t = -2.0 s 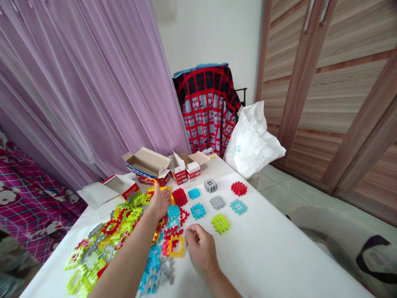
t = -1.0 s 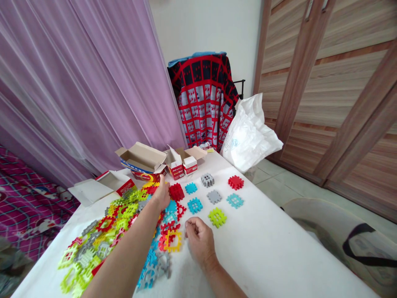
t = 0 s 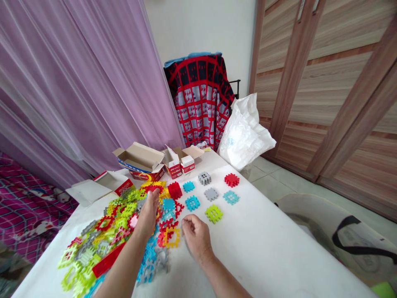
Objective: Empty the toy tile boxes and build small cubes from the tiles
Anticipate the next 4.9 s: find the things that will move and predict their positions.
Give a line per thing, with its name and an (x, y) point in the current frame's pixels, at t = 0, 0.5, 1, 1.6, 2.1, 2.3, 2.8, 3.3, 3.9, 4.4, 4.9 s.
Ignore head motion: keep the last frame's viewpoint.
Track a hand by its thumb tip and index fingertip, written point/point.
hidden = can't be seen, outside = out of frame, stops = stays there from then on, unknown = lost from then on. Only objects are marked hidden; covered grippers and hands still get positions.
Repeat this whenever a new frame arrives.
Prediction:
long red plastic piece: (109, 260) (109, 260) (109, 260) (109, 260) (109, 260) (109, 260) (103, 255) (62, 269) (67, 264) stops
yellow square frame tile: (171, 238) (171, 238) (171, 238) (171, 238) (171, 238) (171, 238) (171, 238) (171, 238) (171, 238) (176, 238) (159, 245)
left hand: (149, 193)/(160, 189) (130, 287)/(132, 269) (129, 291)/(135, 273) outside outside/(125, 290) (107, 285)/(105, 263) (93, 265)/(93, 255) (66, 278)/(49, 276) (117, 256)/(103, 250) (153, 279)/(141, 250) (156, 274)/(156, 251)
right hand: (183, 221)/(181, 226) (182, 225)/(181, 229) (184, 244)/(182, 246) (190, 272)/(188, 272) (187, 256)/(185, 257) (185, 249)/(184, 250) (183, 250)/(184, 251) (183, 251)/(184, 251) (182, 251)/(183, 252) (184, 248)/(180, 237) (176, 244)/(169, 237)

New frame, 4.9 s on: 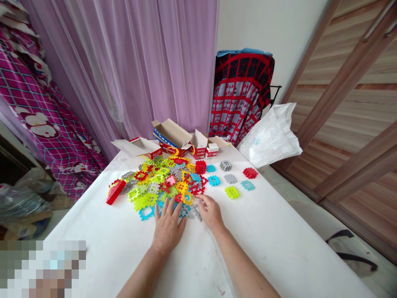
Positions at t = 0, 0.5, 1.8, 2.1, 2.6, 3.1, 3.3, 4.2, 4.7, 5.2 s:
left hand: (183, 218)/(183, 204) (182, 220)/(184, 205) (189, 178)/(186, 176) (187, 171)/(182, 170) (193, 172)/(193, 167) (190, 175)/(188, 171) (193, 174)/(191, 170) (197, 167)/(195, 168) (197, 166)/(196, 168) (194, 163)/(193, 164)
right hand: (200, 203)/(194, 197) (203, 200)/(199, 194) (204, 193)/(199, 193) stops

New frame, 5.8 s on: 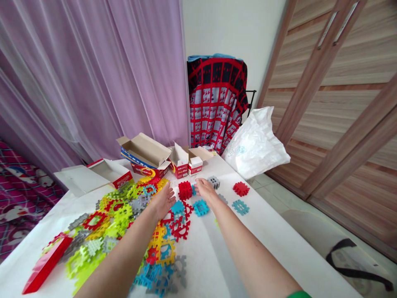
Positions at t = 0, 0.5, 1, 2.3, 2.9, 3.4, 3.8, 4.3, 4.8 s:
left hand: (169, 182)/(174, 186) (169, 181)/(176, 186) (168, 183)/(174, 187) (169, 181)/(177, 187) (166, 181)/(174, 187) (159, 186)/(166, 186) (159, 233)/(168, 229) (153, 242)/(164, 233) (153, 240)/(163, 230)
right hand: (195, 177)/(192, 180) (195, 178)/(192, 183) (194, 179)/(192, 189) (186, 180)/(188, 190) (184, 179)/(186, 188) (199, 178)/(198, 180) (202, 191)/(194, 183) (199, 193)/(191, 186) (201, 196)/(194, 188)

